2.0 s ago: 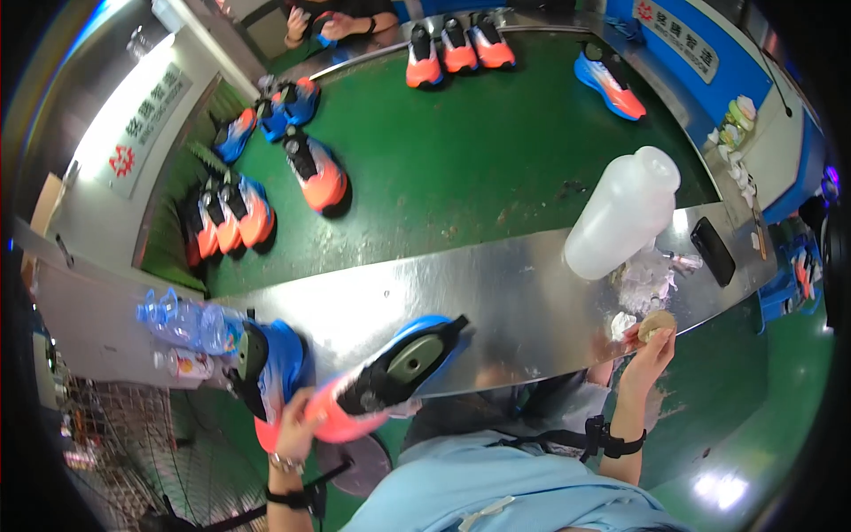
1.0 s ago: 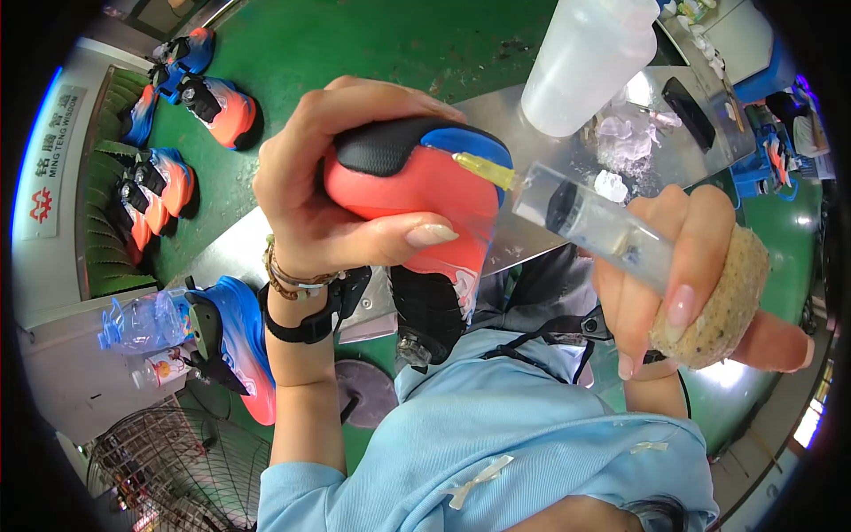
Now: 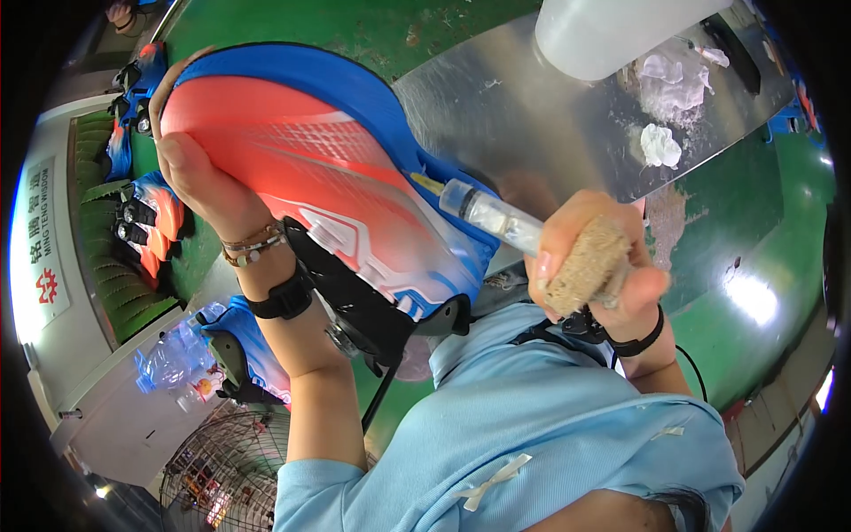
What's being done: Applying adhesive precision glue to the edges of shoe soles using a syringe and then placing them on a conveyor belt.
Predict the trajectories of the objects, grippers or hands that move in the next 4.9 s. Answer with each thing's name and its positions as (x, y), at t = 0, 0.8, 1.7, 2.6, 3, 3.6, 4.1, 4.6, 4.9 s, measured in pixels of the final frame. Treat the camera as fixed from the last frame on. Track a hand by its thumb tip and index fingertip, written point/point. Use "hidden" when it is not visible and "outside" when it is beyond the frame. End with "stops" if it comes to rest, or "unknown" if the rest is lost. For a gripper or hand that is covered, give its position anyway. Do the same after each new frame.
glue syringe with tan pad: (519, 229) (557, 254) (521, 206) (614, 300) (681, 292) (668, 272) (649, 263) (742, 246) (754, 247)
coral and blue sneaker: (339, 193) (350, 194) (387, 212) (437, 225) (477, 191) (488, 145) (496, 106) (196, 112) (172, 113)
left hand: (180, 123)/(211, 63) (186, 101)/(214, 89) (332, 309)/(350, 296) (471, 305)/(499, 245) (533, 231)/(555, 171) (552, 143)/(564, 116) (548, 107)/(572, 112) (244, 95)/(268, 76) (188, 103)/(211, 93)
right hand: (673, 294)/(543, 260) (634, 281)/(565, 272) (585, 189)/(521, 214) (714, 292)/(617, 308) (772, 332)/(686, 314) (683, 367)/(664, 291) (634, 362)/(638, 292) (770, 330)/(732, 263) (776, 337)/(743, 258)

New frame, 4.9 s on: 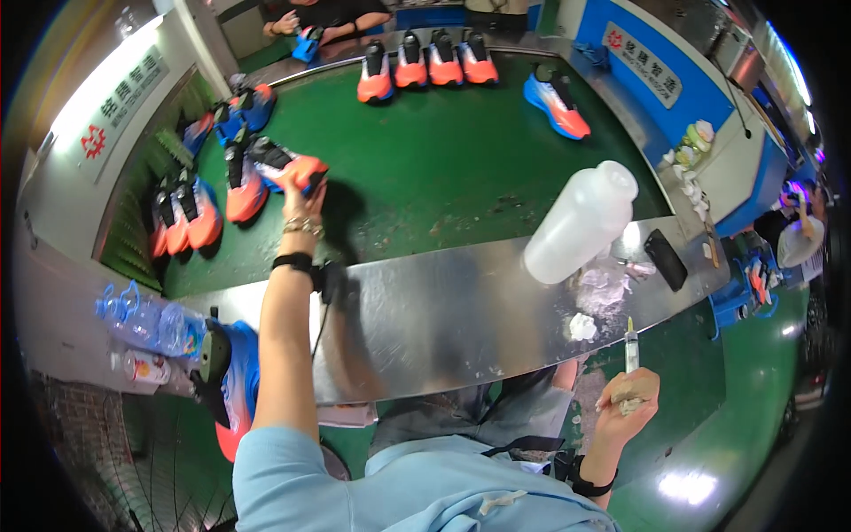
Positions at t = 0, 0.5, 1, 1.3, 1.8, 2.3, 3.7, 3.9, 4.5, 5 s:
glue syringe with tan pad: (632, 364) (612, 349) (597, 331) (597, 336) (597, 326) (584, 332) (583, 377) (571, 373) (538, 347) (499, 342)
coral and blue sneaker: (283, 166) (265, 192) stops
coral and blue sneaker: (556, 104) (556, 104) (556, 104) (556, 104) (552, 103) (507, 141) (519, 361) (523, 367) (457, 311) (416, 302)
left hand: (287, 168)/(300, 174) (270, 239)/(262, 243) (484, 205)/(491, 209) (542, 154)/(547, 162) (558, 115)/(547, 127) (474, 175)/(473, 176) (472, 346)/(477, 272) (481, 354)/(491, 280) (440, 300)/(424, 213) (388, 237)/(372, 191)
right hand: (656, 407)/(628, 379) (611, 353)/(601, 348) (597, 332)/(592, 330) (580, 350)/(584, 340) (577, 345)/(587, 335) (571, 338)/(580, 329) (688, 427)/(602, 407) (688, 414)/(601, 401) (639, 382)/(550, 373) (547, 356)/(501, 362)

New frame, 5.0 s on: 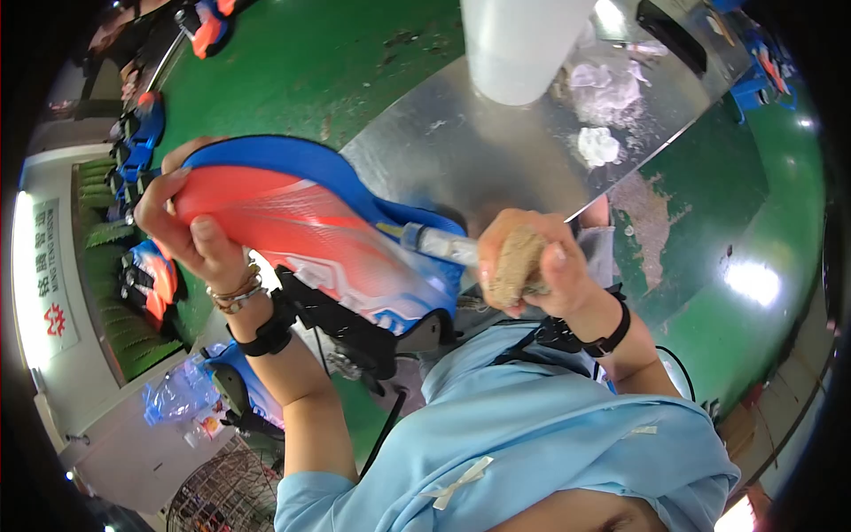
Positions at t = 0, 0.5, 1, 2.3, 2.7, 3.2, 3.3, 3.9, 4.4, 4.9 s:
glue syringe with tan pad: (463, 250) (502, 269) (485, 236) (500, 288) (600, 281) (605, 252) (601, 250) (557, 238) (599, 223) (682, 199)
coral and blue sneaker: (326, 239) (325, 233) (334, 212) (393, 267) (415, 226) (415, 192) (412, 187) (379, 139) (362, 144) hidden
left hand: (202, 221)/(172, 171) (184, 182)/(175, 155) (218, 200)/(210, 198) (425, 352)/(442, 307) (462, 274)/(494, 203) (481, 203)/(503, 156) (480, 189)/(500, 146) (445, 139)/(482, 137) (401, 139)/(433, 129) (208, 161)/(220, 146)
right hand: (551, 253)/(483, 273) (561, 264)/(517, 283) (530, 225)/(497, 252) (562, 255)/(512, 292) (733, 291)/(625, 305) (719, 339)/(621, 281) (699, 339)/(612, 277) (570, 340)/(555, 282) (569, 304)/(581, 254) (678, 208)/(675, 185)

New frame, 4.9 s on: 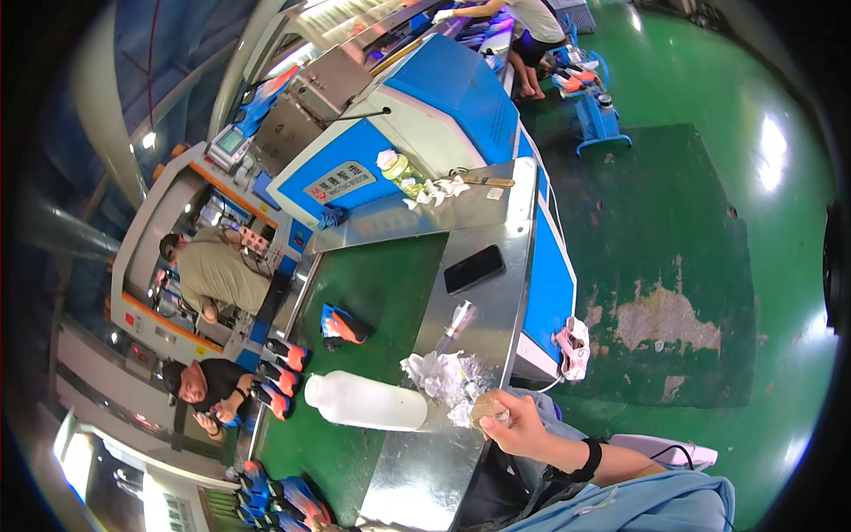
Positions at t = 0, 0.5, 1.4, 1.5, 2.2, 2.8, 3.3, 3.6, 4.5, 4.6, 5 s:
glue syringe with tan pad: (485, 410) (451, 392) (450, 410) (450, 413) (459, 414) (482, 396) (513, 393) (510, 394) (459, 399) (419, 425) (335, 507)
coral and blue sneaker: (343, 326) (343, 326) (343, 326) (343, 326) (343, 326) (343, 326) (343, 326) (334, 327) (317, 525) (311, 529) (301, 524)
right hand: (478, 421)/(477, 407) (440, 402)/(443, 392) (445, 429)/(443, 411) (444, 429)/(443, 411) (455, 427)/(453, 410) (480, 408)/(483, 391) (512, 401)/(519, 387) (507, 402)/(513, 387) (455, 401)/(462, 396) (427, 429)/(429, 426) (319, 505)/(328, 516)

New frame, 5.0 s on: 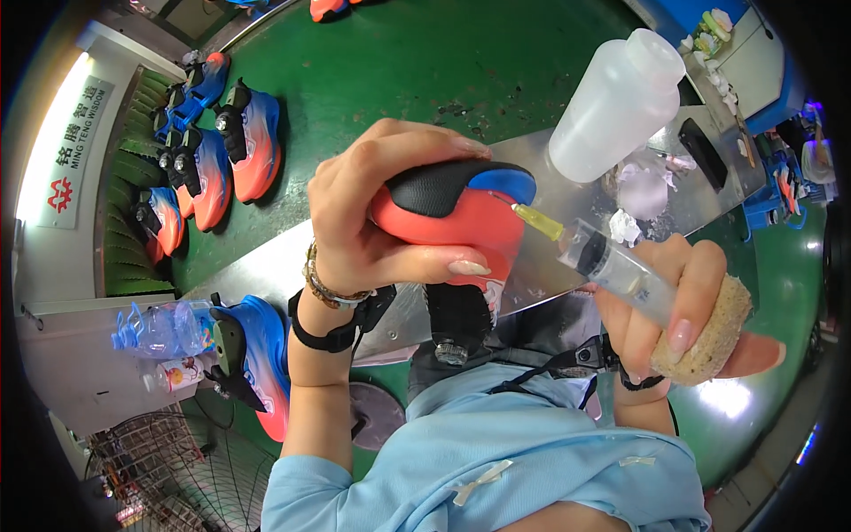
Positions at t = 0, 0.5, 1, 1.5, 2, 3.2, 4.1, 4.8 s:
glue syringe with tan pad: (636, 282) (617, 228) (548, 210) (514, 212) (534, 253) (504, 227) (591, 280) (624, 269)
coral and blue sneaker: (459, 239) (458, 181) (437, 184) (395, 180) (374, 205) (419, 239) (463, 233) (482, 195)
left hand: (490, 274)/(451, 139) (468, 254)/(453, 100) (404, 167)/(397, 98) (330, 100)/(331, 66) (296, 94)/(310, 80) (372, 316)/(383, 309) (482, 283)/(511, 245) (535, 215)/(555, 191)
right hand: (776, 355)/(685, 331) (764, 283)/(664, 277) (652, 239)/(569, 243) (583, 222)/(527, 240) (586, 261)/(542, 276) (540, 216)/(510, 241) (646, 261)/(582, 292) (703, 293)/(632, 291)

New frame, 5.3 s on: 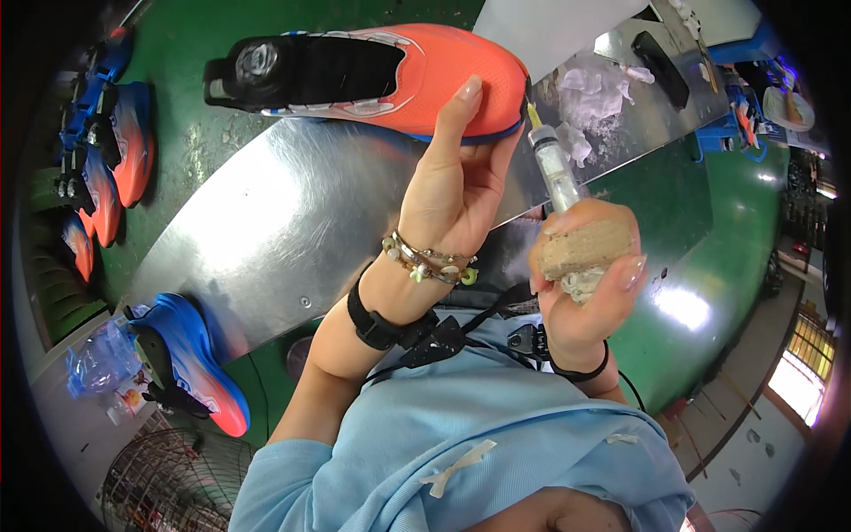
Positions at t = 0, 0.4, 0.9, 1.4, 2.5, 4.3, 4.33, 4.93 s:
glue syringe with tan pad: (560, 184) (550, 202) (627, 191) (622, 148) (607, 204) (680, 238) (691, 261) (670, 210)
coral and blue sneaker: (379, 80) (380, 76) (293, 55) (133, 98) stops
left hand: (467, 88)/(481, 84) (463, 72)/(479, 84) (323, 61)/(346, 61) (141, 151)/(149, 143) outside (427, 129)/(411, 14) (444, 137)/(430, 16) (485, 145)/(487, 17)
right hand: (625, 256)/(561, 220) (595, 271)/(541, 235) (655, 276)/(609, 217) (640, 150)/(614, 149) (597, 195)/(617, 191) (769, 340)/(687, 265) (775, 358)/(693, 283) (783, 286)/(677, 253)

